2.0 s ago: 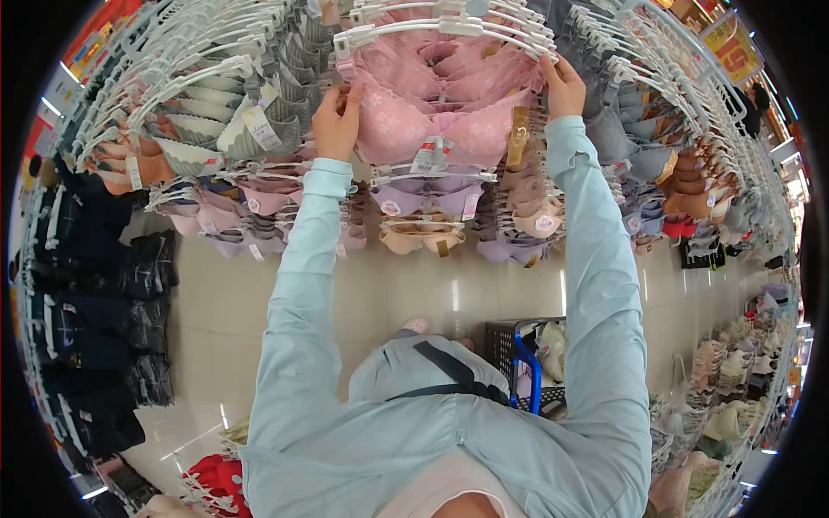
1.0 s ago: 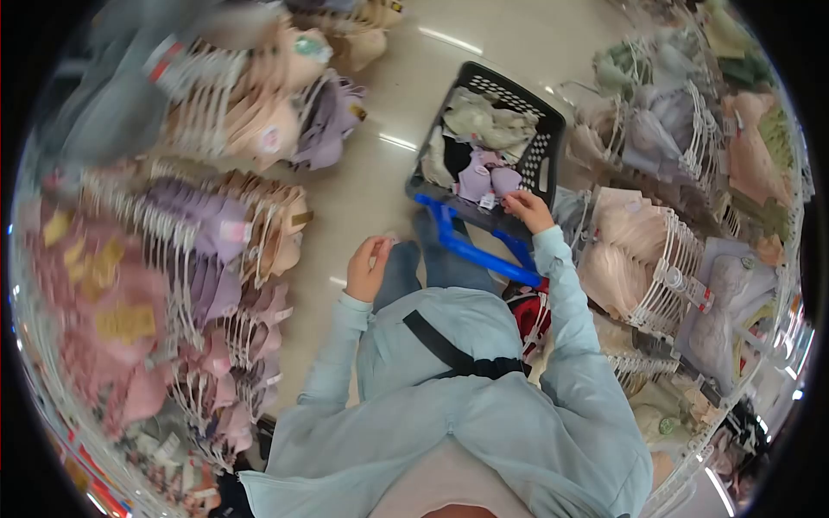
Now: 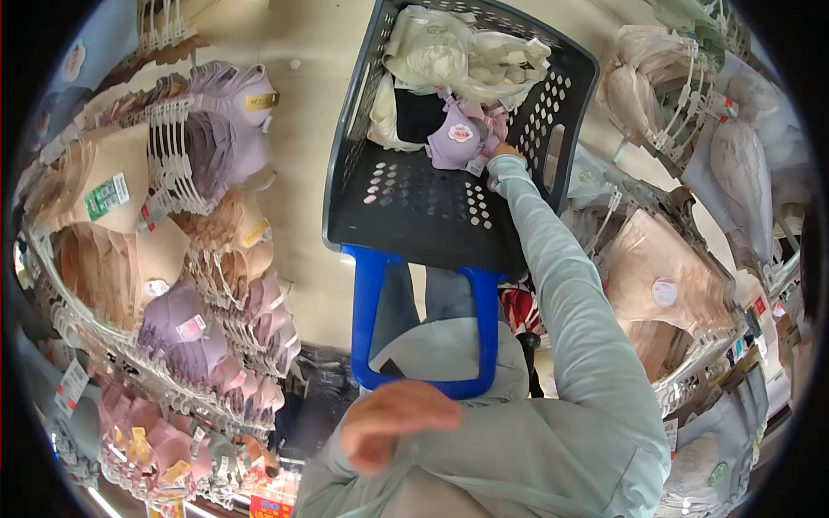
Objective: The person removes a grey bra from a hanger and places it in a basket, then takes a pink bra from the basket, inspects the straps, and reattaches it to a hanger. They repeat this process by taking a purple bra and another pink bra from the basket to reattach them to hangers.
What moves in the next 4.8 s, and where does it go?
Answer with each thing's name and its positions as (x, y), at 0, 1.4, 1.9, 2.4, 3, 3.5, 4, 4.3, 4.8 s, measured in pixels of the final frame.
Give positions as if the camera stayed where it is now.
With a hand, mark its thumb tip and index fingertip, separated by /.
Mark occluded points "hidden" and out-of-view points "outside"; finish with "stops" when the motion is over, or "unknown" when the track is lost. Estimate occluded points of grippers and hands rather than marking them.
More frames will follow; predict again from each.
purple bra: (464, 142) (369, 501) (269, 466) (265, 475) (286, 508) (292, 500) (294, 509) (295, 511) (286, 517)
left hand: (372, 479)/(430, 419) (281, 384)/(348, 355) (247, 450)/(239, 424) (298, 472)/(271, 448) (263, 448)/(246, 444) (256, 461)/(251, 456) (255, 492)/(247, 483) (259, 498)/(249, 489) (260, 502)/(253, 499)
right hand: (491, 161)/(501, 154) (486, 489)/(474, 438) (354, 457)/(314, 431) (238, 466)/(240, 450) (259, 506)/(256, 493) (266, 493)/(262, 480) (275, 480)/(276, 471) (280, 481)/(279, 472) (270, 497)/(253, 490)

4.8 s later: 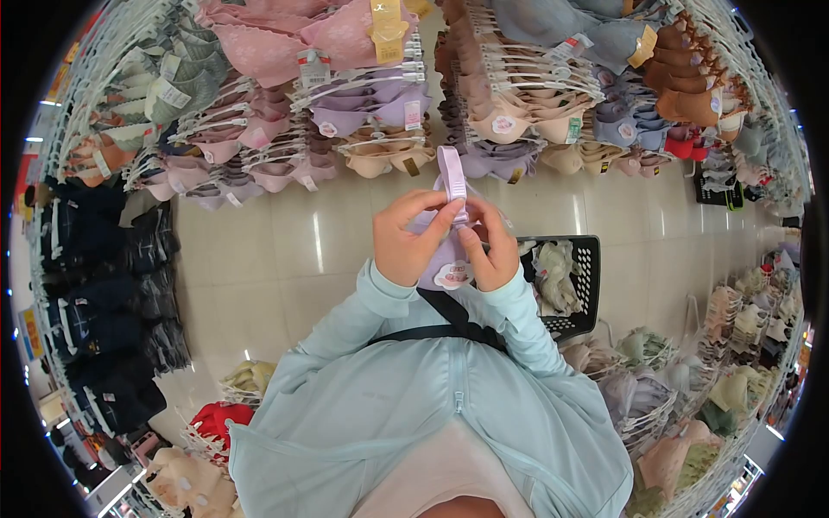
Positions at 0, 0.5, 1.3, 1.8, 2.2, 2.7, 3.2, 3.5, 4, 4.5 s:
purple bra: (446, 256) (456, 259) (460, 237) (460, 244) (446, 222) (466, 234) (377, 195) (336, 216) (279, 212) (265, 206)
right hand: (460, 230)/(464, 204) (465, 225)/(485, 180) (476, 224)/(476, 208) (481, 224)/(481, 209) (476, 224)/(482, 208) (477, 226)/(485, 208) (441, 218)/(439, 195) (401, 217)/(396, 204) (321, 213)/(316, 205) (313, 213)/(308, 212)

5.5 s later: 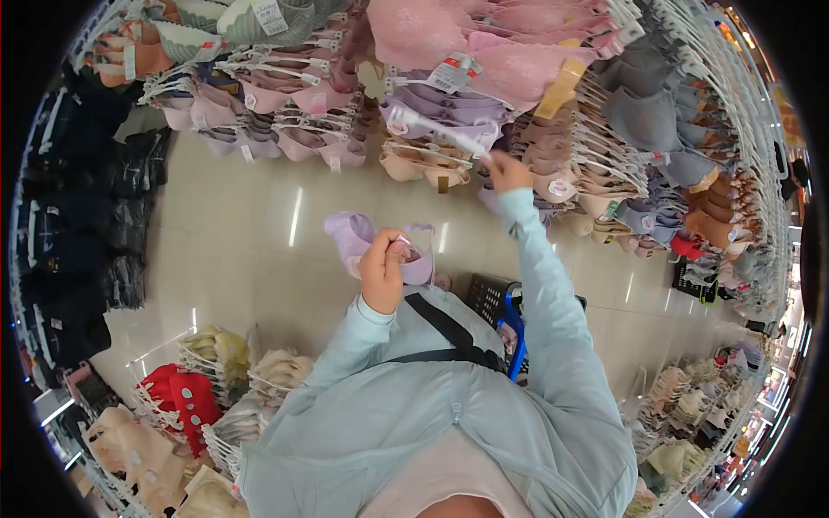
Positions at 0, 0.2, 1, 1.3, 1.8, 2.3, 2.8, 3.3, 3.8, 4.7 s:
purple bra: (369, 246) (412, 258) (474, 283) (475, 278) (462, 274) (473, 279) stops
white plastic clip hanger: (447, 132) (473, 213) (514, 261) (537, 256) (539, 285) (522, 278) (539, 288) (537, 282) (539, 287) (528, 254)
left hand: (397, 241)/(405, 243) (425, 234)/(433, 235) (513, 291)/(517, 287) (516, 289)/(523, 280) (515, 281)/(530, 270) (513, 283)/(526, 269) (529, 291)/(531, 277) (529, 288)/(532, 272) (529, 294)/(529, 280) (497, 269)/(489, 249)
right hand: (483, 160)/(488, 160) (497, 244)/(492, 248) (551, 274)/(533, 244) (553, 269)/(539, 252) (561, 291)/(550, 281) (543, 281)/(531, 284) (556, 274)/(535, 286) (553, 272)/(535, 286) (561, 279)/(537, 290) (497, 305)/(495, 298)

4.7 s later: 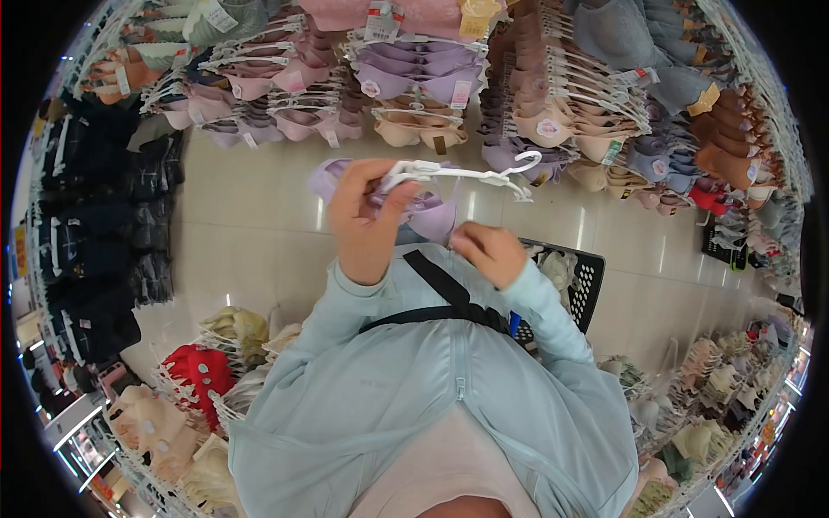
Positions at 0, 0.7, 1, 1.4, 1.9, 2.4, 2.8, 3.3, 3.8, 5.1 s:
purple bra: (408, 205) (385, 220) (407, 227) (485, 200) (485, 207) (480, 215) (457, 220) (452, 217) (455, 223) (481, 212)
white plastic clip hanger: (466, 175) (386, 172) (385, 183) (417, 227) (438, 213) (415, 210) (387, 230) (360, 246) (356, 249) (408, 264)
left hand: (415, 187)/(400, 165) (270, 225)/(275, 210) (288, 223)/(295, 211) (438, 223)/(432, 176) (454, 206)/(466, 171) (450, 182)/(453, 169) (431, 180)/(437, 167) (406, 182)/(404, 163) (406, 181)/(410, 173) (449, 228)/(445, 204)
right hand: (457, 244)/(461, 239) (507, 159)/(466, 157) (509, 172)/(477, 158) (430, 246)/(425, 214) (519, 207)/(472, 228) (477, 211)/(463, 210) (445, 220)/(451, 196) (441, 231)/(441, 214) (455, 226)/(452, 205) (463, 234)/(471, 221)

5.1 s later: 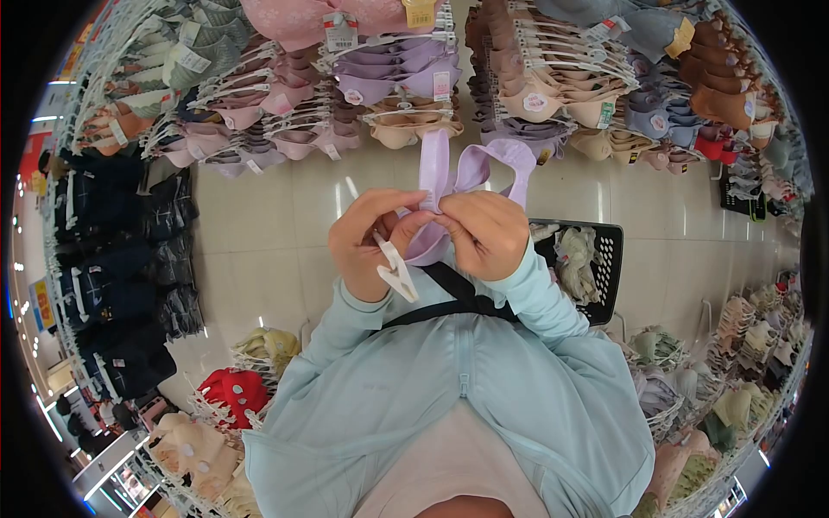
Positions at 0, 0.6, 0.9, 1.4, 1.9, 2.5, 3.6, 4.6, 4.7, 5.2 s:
purple bra: (453, 194) (446, 199) (445, 199) (448, 192) (456, 184) (465, 189) (460, 201) (465, 207) stops
white plastic clip hanger: (389, 256) (365, 246) (367, 246) (371, 243) (377, 238) (386, 253) (404, 216) (415, 193) (414, 193) (424, 200)
left hand: (425, 215)/(414, 193) (421, 211)/(392, 164) (420, 207)/(383, 166) (421, 197)/(385, 162) (427, 201)/(421, 187) (424, 214)/(433, 190) (407, 182)/(409, 159) (430, 199)/(426, 182) stops
right hand: (440, 219)/(444, 205) (437, 221)/(439, 212) (436, 218)/(438, 209) (433, 215)/(438, 201) (434, 216)/(442, 204) (447, 210)/(453, 199) (455, 211)/(450, 203) (461, 210)/(456, 193) (463, 209)/(459, 192) (454, 223)/(453, 200)

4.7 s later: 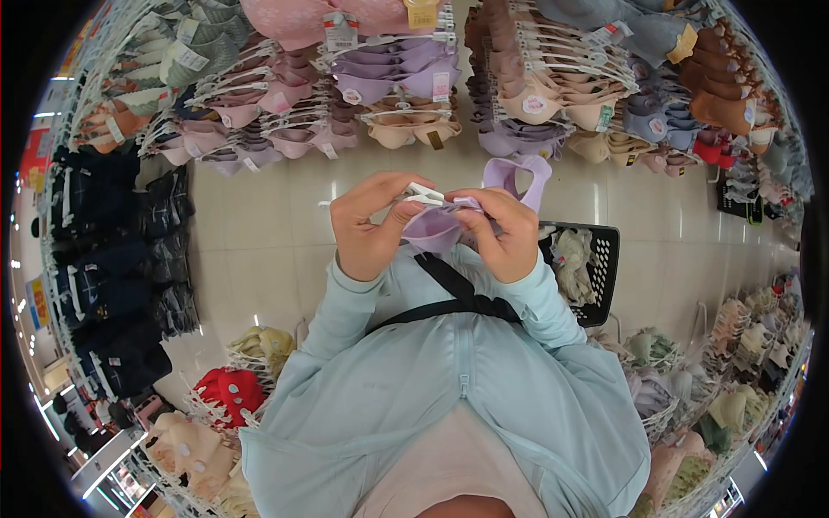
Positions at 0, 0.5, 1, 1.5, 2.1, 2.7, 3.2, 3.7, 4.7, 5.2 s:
purple bra: (466, 211) (466, 214) (466, 216) (464, 220) (426, 217) (409, 179) (397, 125) (397, 100) (411, 86) (411, 86)
white plastic clip hanger: (414, 197) (424, 204) (429, 212) (428, 218) (409, 187) (406, 131) (395, 70) (391, 71) hidden hidden
left hand: (425, 202)/(424, 185) (428, 206)/(427, 190) (434, 212)/(433, 197) (434, 216)/(433, 203) (445, 197)/(426, 152) (343, 207)/(311, 170) (348, 139)/(346, 142) (348, 102)/(334, 109) (546, 289)/(551, 283) (542, 288)/(540, 287)
right hand: (463, 214)/(458, 196) (454, 227)/(453, 204) (450, 237)/(447, 206) (443, 246)/(450, 174) (443, 192)/(426, 149) (503, 126)/(493, 116) (462, 68)/(459, 63) (460, 65)/(465, 59) (555, 314)/(552, 313) (512, 268)/(521, 274)

